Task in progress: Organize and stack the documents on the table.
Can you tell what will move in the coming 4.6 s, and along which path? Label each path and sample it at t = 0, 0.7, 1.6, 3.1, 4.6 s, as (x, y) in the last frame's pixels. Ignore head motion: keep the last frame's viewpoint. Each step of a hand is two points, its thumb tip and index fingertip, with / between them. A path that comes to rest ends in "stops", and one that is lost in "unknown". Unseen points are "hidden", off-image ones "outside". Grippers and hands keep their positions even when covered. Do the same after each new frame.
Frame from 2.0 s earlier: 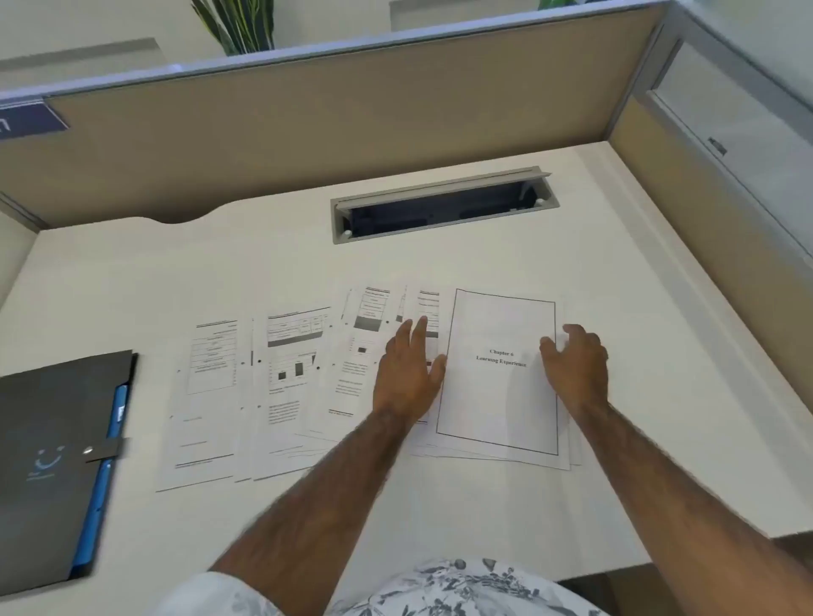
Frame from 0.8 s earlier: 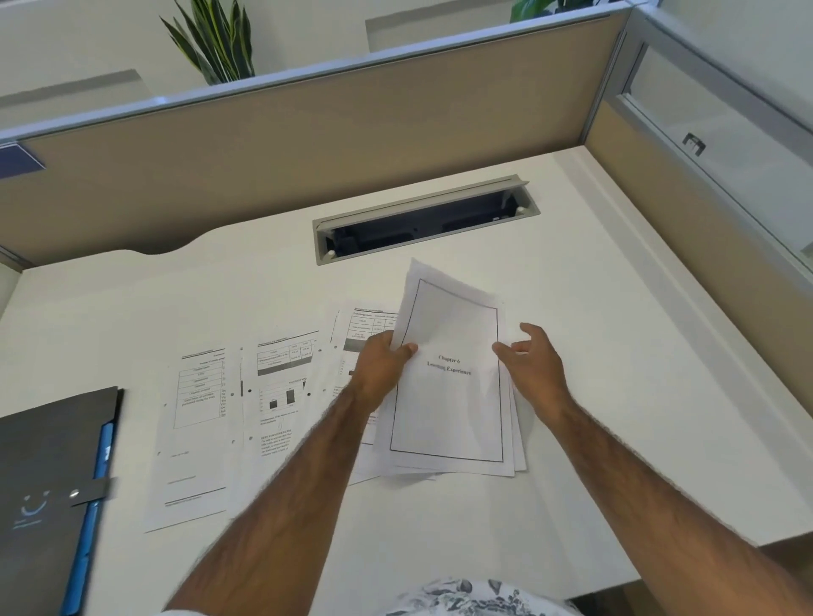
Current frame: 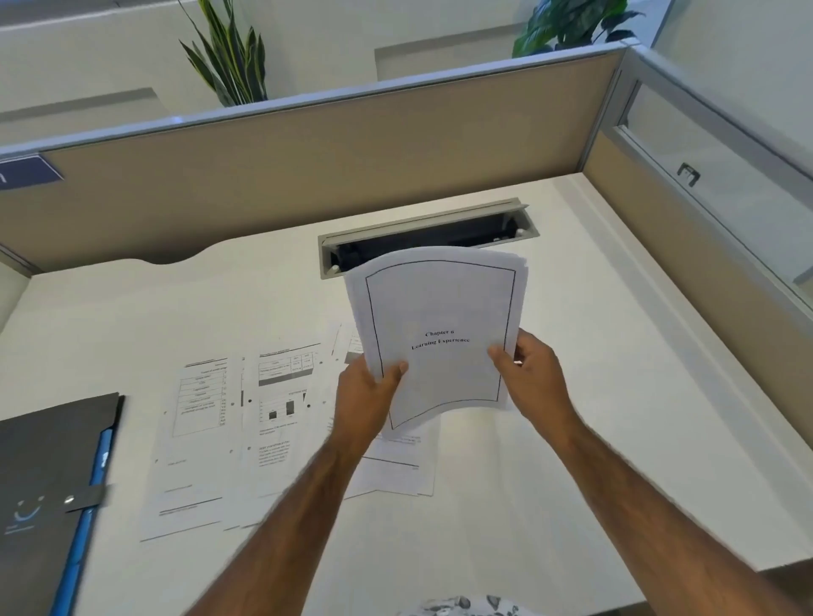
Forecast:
stack of printed white papers: (441, 333) (390, 398) (408, 316) (292, 424) (280, 429)
left hand: (403, 359)/(395, 349) (346, 391)/(327, 384) (371, 320)/(376, 311) (267, 371)/(280, 407) (257, 399)/(267, 404)
right hand: (492, 347)/(489, 349) (441, 387)/(444, 386) (455, 319)/(448, 301) (297, 399)/(294, 401) (317, 368)/(339, 326)

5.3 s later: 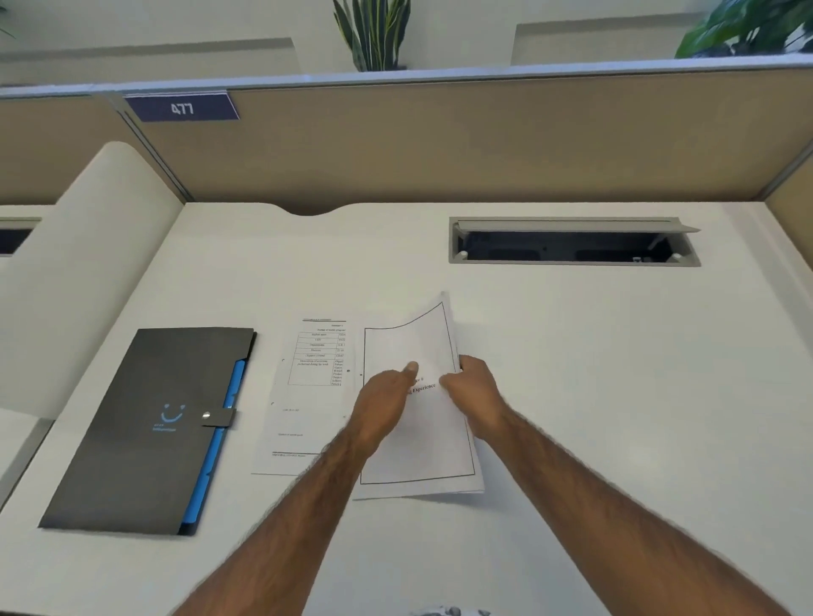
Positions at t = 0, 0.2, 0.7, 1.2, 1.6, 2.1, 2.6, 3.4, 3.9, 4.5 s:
stack of printed white papers: (417, 406) (434, 378) (489, 353) (414, 365) (346, 390) (370, 397) (430, 407) (455, 314) (451, 361) (423, 275)
left hand: (408, 364)/(408, 377) (392, 352)/(372, 341) (444, 339)/(441, 321) (367, 344)/(360, 346) (302, 376)/(292, 373) (332, 375)/(314, 379) (387, 398)/(389, 394) (398, 344)/(406, 328) (399, 342)/(405, 338) (369, 293)/(367, 272)
right hand: (444, 380)/(435, 373) (476, 361)/(469, 346) (533, 346)/(535, 324) (451, 346)/(448, 351) (383, 367)/(392, 373) (425, 391)/(436, 390) (496, 406)/(481, 398) (500, 341)/(496, 323) (491, 351)/(488, 336) (496, 351)/(496, 328)

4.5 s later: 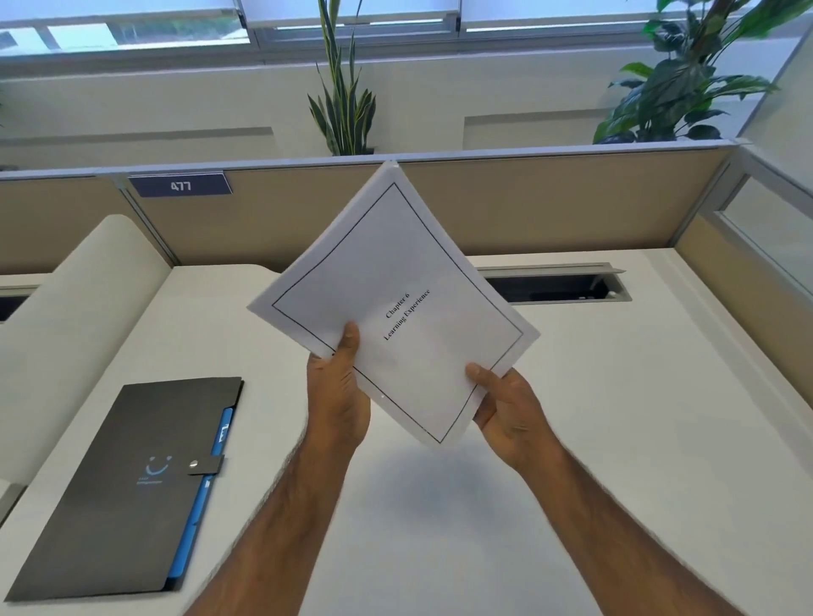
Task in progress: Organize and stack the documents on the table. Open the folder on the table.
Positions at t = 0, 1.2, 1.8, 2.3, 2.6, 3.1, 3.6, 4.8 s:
stack of printed white papers: (400, 309) (407, 407) (415, 380) (404, 345) (405, 398) (396, 400) (398, 439) (385, 445)
left hand: (356, 325)/(353, 308) (349, 406)/(345, 398) (368, 327)/(333, 273) (352, 358)/(357, 348) (367, 390)/(372, 379) (366, 402)/(365, 399) (359, 430)/(339, 407) (96, 467)/(68, 469)
right hand: (465, 371)/(463, 351) (474, 400)/(472, 387) (451, 364)/(440, 363) (453, 349)/(447, 338) (449, 394)/(440, 387) (441, 414)/(435, 414) (443, 434)/(455, 432) (221, 468)/(239, 451)

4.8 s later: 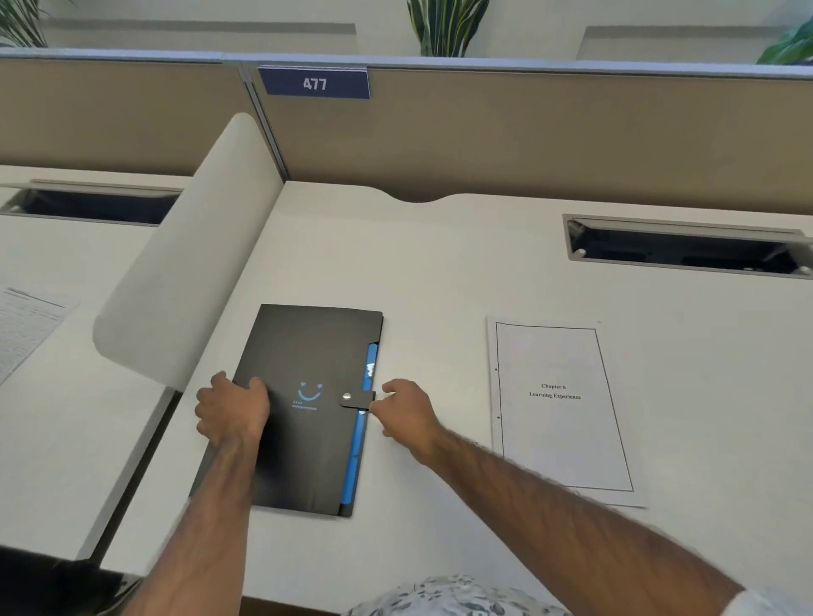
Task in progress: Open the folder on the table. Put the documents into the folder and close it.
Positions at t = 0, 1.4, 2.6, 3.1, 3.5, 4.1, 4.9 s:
dark grey expanding folder with blue pockets: (299, 401) (379, 381) (413, 365) (429, 353) (448, 339) (478, 350) (466, 349)
left hand: (252, 386)/(223, 383) (397, 380)/(376, 349) (428, 309)/(387, 271) (317, 331)/(339, 292) (336, 326)/(352, 282) (418, 309)/(405, 281) (418, 322)/(393, 278)
right hand: (380, 406)/(387, 390) (437, 369)/(440, 366) (478, 275)/(462, 283) (556, 294)/(543, 298) (561, 275)/(556, 287) (563, 340)/(584, 323) (566, 365)/(577, 323)

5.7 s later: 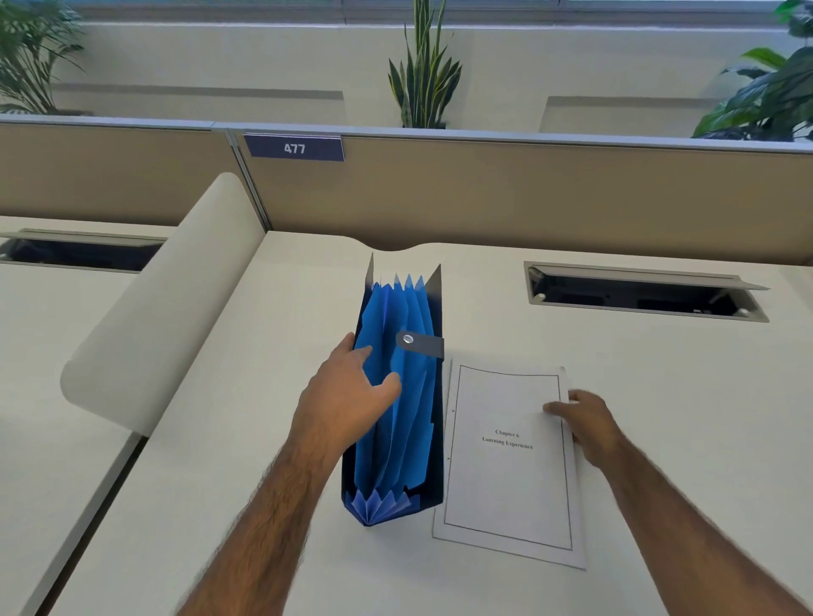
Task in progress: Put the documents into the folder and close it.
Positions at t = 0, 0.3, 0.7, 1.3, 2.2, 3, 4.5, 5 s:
stack of printed white papers: (508, 455) (488, 472) (573, 303) (446, 328) (400, 381) (464, 413) hidden hidden
dark grey expanding folder with blue pockets: (396, 396) (404, 398) (410, 396) (392, 398) (415, 399) (412, 415) (418, 426) (418, 425)
left hand: (392, 376)/(376, 349) (379, 369)/(372, 375) (366, 369)/(360, 306) (364, 365)/(353, 317) (371, 365)/(355, 315) (451, 385)/(447, 376) (446, 450)/(425, 408) (448, 451)/(423, 410)
right hand: (546, 416)/(553, 409) (543, 450)/(536, 451) (652, 264)/(649, 285) (500, 237)/(498, 260) (376, 312)/(404, 328) (507, 405)/(511, 399) (457, 445)/(472, 409) (459, 449)/(479, 413)

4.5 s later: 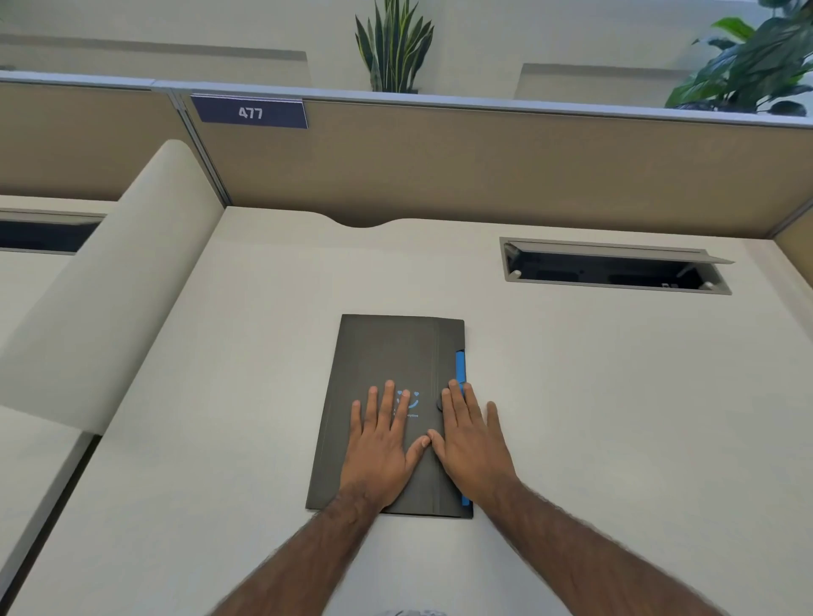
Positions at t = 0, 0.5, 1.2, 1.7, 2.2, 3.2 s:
dark grey expanding folder with blue pockets: (395, 410) (395, 409) (395, 411) (395, 410) (414, 404) (443, 281)
left hand: (423, 433)/(401, 391) (426, 434)/(399, 394) (427, 435)/(400, 395) (381, 424)/(350, 395) (354, 383)/(337, 365) (418, 285)/(400, 269)
right hand: (434, 428)/(449, 390) (436, 432)/(457, 394) (434, 435)/(446, 399) (453, 429)/(474, 399) (466, 401)/(492, 410) (482, 273)/(493, 282)

